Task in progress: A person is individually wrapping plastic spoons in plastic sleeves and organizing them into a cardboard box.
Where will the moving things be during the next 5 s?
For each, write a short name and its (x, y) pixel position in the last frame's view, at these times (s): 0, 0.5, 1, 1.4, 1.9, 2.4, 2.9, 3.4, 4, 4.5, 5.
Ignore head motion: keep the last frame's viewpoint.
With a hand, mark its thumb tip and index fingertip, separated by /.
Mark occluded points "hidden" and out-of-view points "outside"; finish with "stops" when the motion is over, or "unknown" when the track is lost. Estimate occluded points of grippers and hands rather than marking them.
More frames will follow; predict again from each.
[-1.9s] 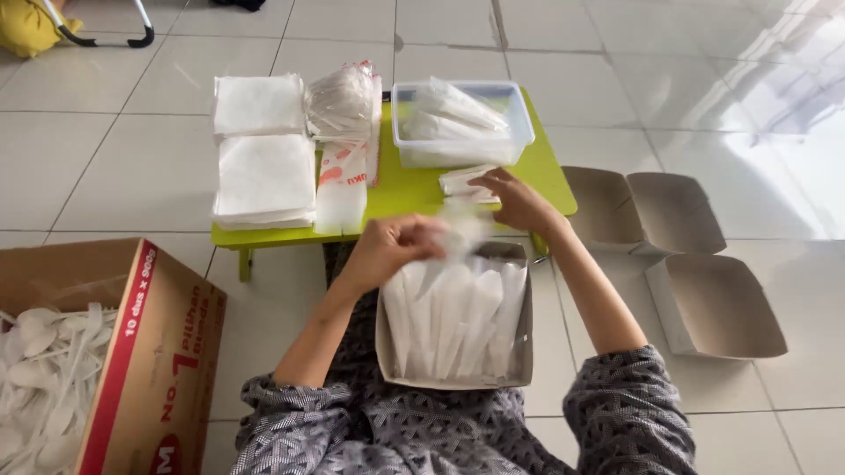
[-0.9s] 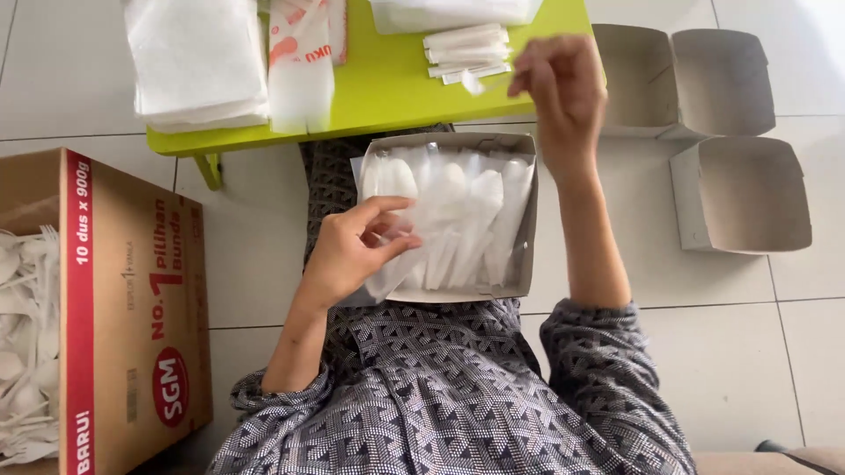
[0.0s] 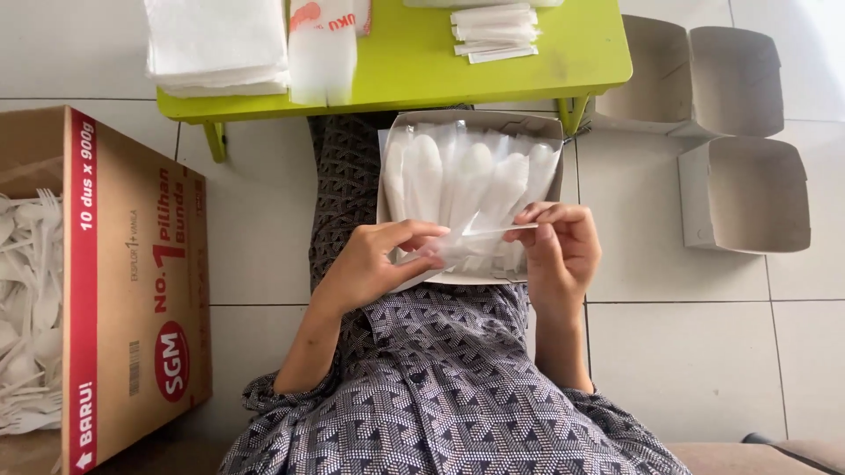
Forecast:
white spoon set in clear sleeve: (436, 257) (428, 253) (405, 258) (433, 286) (453, 272) (495, 144) (454, 194) (463, 189) hidden hidden hidden
paper-wrapped toothpick: (499, 231) (455, 237) hidden hidden hidden hidden hidden hidden hidden hidden hidden
left hand: (442, 265)/(446, 232) (445, 257)/(448, 232) (443, 262)/(448, 235) (435, 264)/(435, 249) (476, 287)/(497, 292) (503, 324)/(505, 326) (479, 279)/(472, 258) (496, 334)/(485, 263) outside outside outside
right hand: (547, 222)/(546, 217) (454, 243)/(460, 238) (442, 270)/(424, 250) (510, 258)/(486, 197) (479, 259)/(487, 249) (543, 122)/(553, 133) (457, 171)/(467, 124) (486, 72)/(495, 36) outside outside outside

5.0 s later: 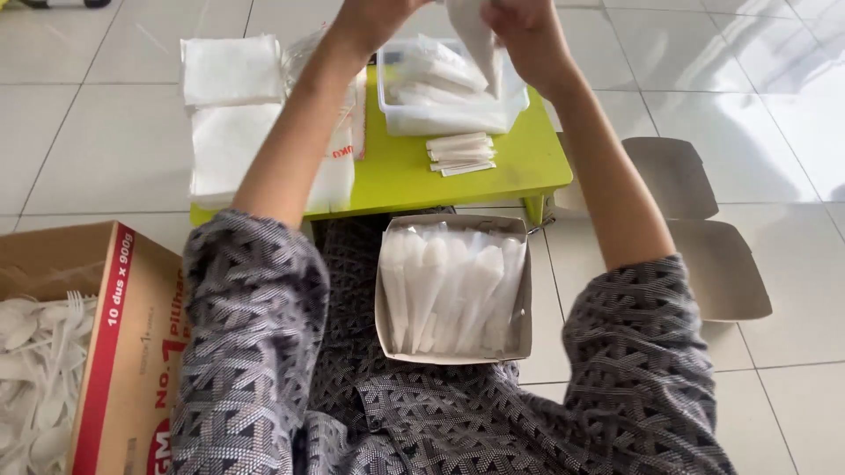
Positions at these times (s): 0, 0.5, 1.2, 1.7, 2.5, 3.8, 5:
white spoon set in clear sleeve: (478, 37) (313, 373) (407, 385) (401, 385) (402, 334) (409, 349) (396, 343)
paper-wrapped toothpick: hidden (455, 179) (455, 184) (455, 184) (463, 302) (449, 328) hidden
left hand: (421, 32)/(390, 19) (294, 293)/(289, 262) (427, 339)/(442, 327) (418, 344)/(438, 339) (398, 315)/(415, 307) (409, 334)/(427, 312) (424, 340)/(436, 303)
right hand: (486, 13)/(482, 21) (472, 181)/(471, 163) (479, 183)/(471, 181) (476, 177)/(475, 178) (492, 299)/(495, 300) (457, 327)/(480, 318) (410, 373)/(403, 353)

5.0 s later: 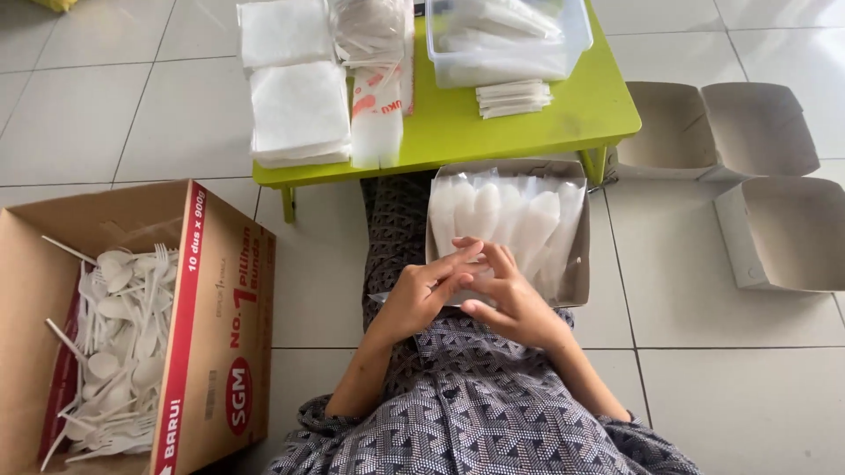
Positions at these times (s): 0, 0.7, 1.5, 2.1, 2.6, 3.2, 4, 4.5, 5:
white spoon set in clear sleeve: (442, 284) (483, 305) (508, 325) (519, 200) (506, 241) stops
left hand: (473, 276)/(485, 240) (494, 260)/(525, 227) (528, 313)/(537, 334) (553, 351)/(541, 347) (516, 316)/(514, 298) (518, 316)/(517, 301) (484, 13)/outside (472, 71)/(462, 43) (469, 62)/(467, 48)
right hand: (457, 308)/(450, 290) (490, 329)/(489, 284) (542, 316)/(555, 283) (548, 189)/(558, 168) (506, 206)/(501, 179) (522, 152)/(528, 138) (521, 31)/outside (517, 56)/(520, 2) (503, 55)/outside

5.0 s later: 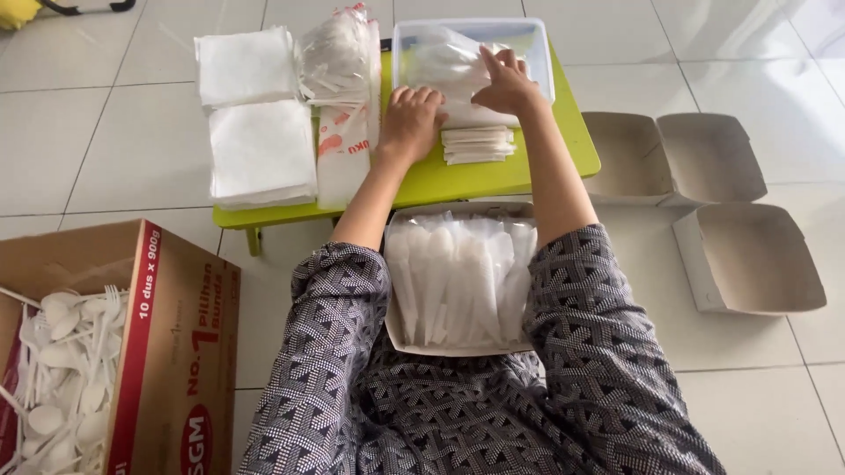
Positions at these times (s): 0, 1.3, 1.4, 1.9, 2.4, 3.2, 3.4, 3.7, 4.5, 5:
white spoon set in clear sleeve: (462, 63) (527, 40) (520, 71) (447, 146) (432, 326) (402, 338) (391, 331) (399, 339) (414, 349) (430, 368)
paper-wrapped toothpick: hidden hidden hidden hidden hidden (478, 176) (438, 246) (419, 283) (437, 321) (469, 350)
left hand: (443, 112)/(441, 97) (470, 45)/(455, 2) (481, 50)/(477, 6) (468, 127)/(453, 123) (439, 307)/(436, 297) (392, 305)/(397, 296) (394, 307)/(395, 299) (396, 311)/(396, 304) (422, 345)/(429, 328) (446, 371)/(454, 363)
right hand: (478, 103)/(482, 46) (519, 56)/(524, 26) (498, 88)/(504, 33) (443, 180)/(443, 121) (464, 167)/(458, 164) (460, 171)/(450, 165) (461, 239)/(448, 236) (447, 265)/(436, 268) (448, 316)/(450, 308) (475, 354)/(482, 345)

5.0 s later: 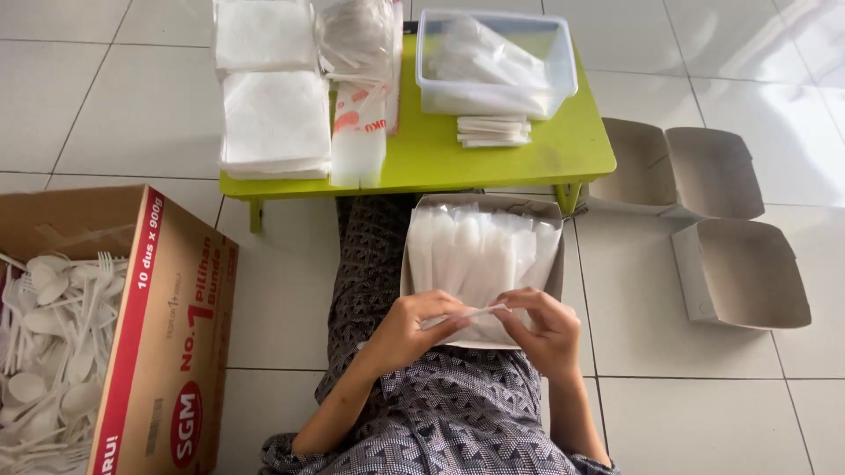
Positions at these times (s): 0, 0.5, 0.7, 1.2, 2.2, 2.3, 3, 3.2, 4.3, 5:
white spoon set in clear sleeve: (449, 323) (446, 322) (449, 323) (456, 375) (608, 359) (598, 326) (497, 278) (476, 265) (476, 265) hidden
left hand: (468, 323)/(474, 319) (463, 320)/(466, 302) (470, 328)/(474, 307) (483, 355)/(482, 358) (503, 416)/(502, 427) (505, 419)/(499, 429) (517, 380)/(513, 360) (508, 375)/(508, 326) (510, 364)/(491, 332) (434, 124)/(436, 93)
right hand: (492, 313)/(499, 305) (473, 323)/(452, 307) (462, 346)/(439, 316) (481, 389)/(461, 336) (696, 293)/(748, 264) (667, 273)/(728, 248) (505, 247)/(521, 213) (496, 231)/(499, 207) (507, 201)/(500, 191) (466, 80)/(458, 61)

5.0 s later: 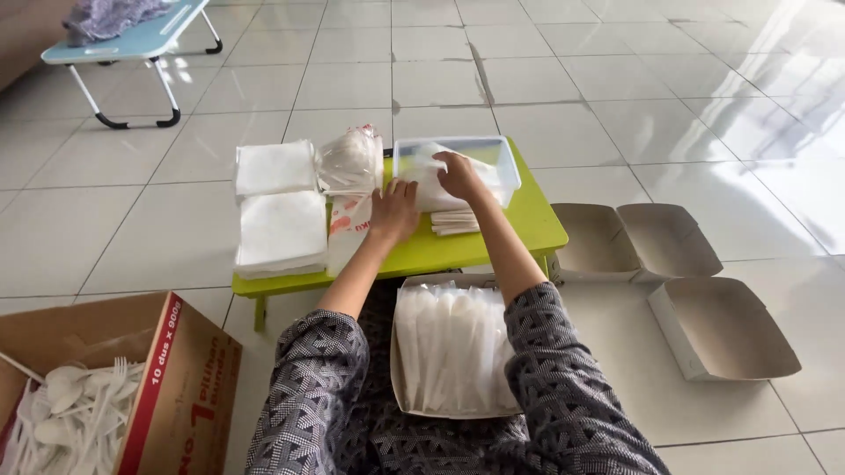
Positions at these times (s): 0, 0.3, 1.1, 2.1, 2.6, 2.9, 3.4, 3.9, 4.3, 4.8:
white spoon set in clear sleeve: (446, 161) (447, 166) (433, 193) (427, 363) (425, 347) (419, 337) (414, 340) (417, 348) (419, 347) (415, 356)
paper-wrapped toothpick: hidden hidden hidden hidden (484, 307) (482, 315) (483, 317) (451, 325) (451, 325) (430, 343)
left hand: (416, 209)/(416, 184) (407, 208)/(418, 188) (424, 198)/(425, 172) (421, 344)/(429, 340) (412, 342)/(419, 330) (399, 339)/(410, 322) (396, 342)/(407, 326) (407, 344)/(416, 331) (414, 353)/(418, 342) (421, 350)/(427, 344)
right hand: (441, 172)/(433, 157) (436, 188)/(427, 163) (429, 189)/(438, 146) (447, 225)/(444, 221) (490, 308)/(501, 296) (506, 315)/(514, 310) (497, 315)/(509, 306) (466, 319)/(464, 314) (465, 314)/(462, 311) (429, 346)/(436, 339)

